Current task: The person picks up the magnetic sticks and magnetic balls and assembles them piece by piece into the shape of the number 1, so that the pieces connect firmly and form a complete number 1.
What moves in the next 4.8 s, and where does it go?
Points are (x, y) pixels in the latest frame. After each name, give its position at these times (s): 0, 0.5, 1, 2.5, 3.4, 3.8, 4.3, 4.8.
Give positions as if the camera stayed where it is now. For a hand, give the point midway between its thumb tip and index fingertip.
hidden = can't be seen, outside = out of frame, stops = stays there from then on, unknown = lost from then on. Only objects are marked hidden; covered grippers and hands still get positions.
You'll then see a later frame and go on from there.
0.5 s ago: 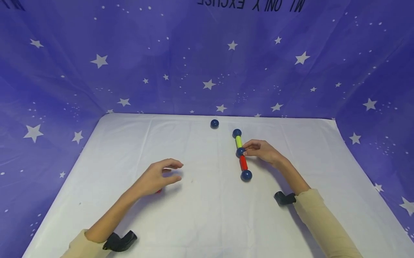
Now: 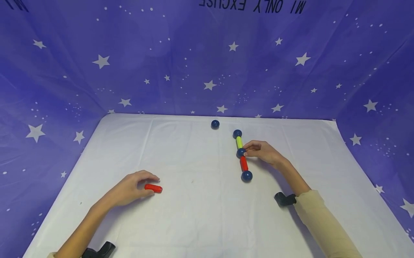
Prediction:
red magnetic stick: (153, 188) (155, 188) (170, 179) (234, 186) (248, 190) stops
left hand: (155, 187) (155, 189) (171, 182) (234, 186) (248, 192) stops

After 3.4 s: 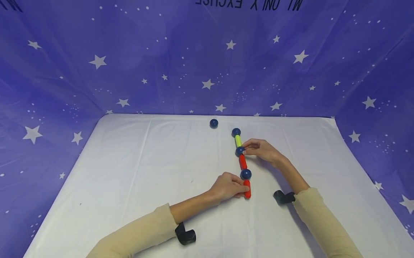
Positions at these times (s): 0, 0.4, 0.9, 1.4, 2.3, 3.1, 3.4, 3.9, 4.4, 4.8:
left hand: (247, 190) (247, 189) (247, 190) (247, 190) (247, 190) (246, 190) (240, 180) (225, 161) (211, 139) (209, 126)

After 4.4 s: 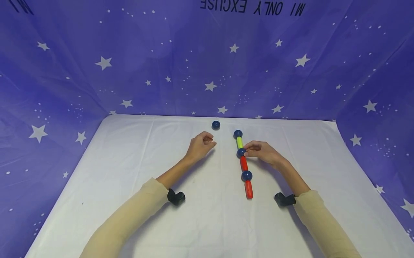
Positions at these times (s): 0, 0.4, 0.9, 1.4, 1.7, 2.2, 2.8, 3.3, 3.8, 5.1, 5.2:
blue magnetic ball: (215, 125) (215, 125) (215, 125) (216, 126) (218, 129) (222, 141) (229, 162) (236, 179) (242, 189) (247, 202) (248, 202)
left hand: (213, 141) (211, 128) (213, 123) (215, 124) (217, 128) (222, 141) (229, 163) (236, 180) (242, 191) (248, 205) (248, 205)
right hand: (243, 153) (243, 153) (243, 153) (243, 152) (243, 152) (243, 153) (243, 152) (244, 152) (246, 154) (253, 187) (252, 187)

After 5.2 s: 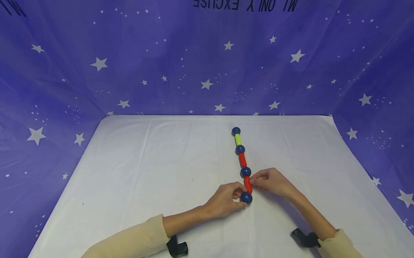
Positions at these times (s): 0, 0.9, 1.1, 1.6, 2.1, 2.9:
red magnetic stick: (248, 185) (247, 184) (247, 184) (246, 183) (246, 183) (241, 180)
right hand: (251, 183) (248, 184) (248, 184) (247, 183) (247, 181) (241, 178)

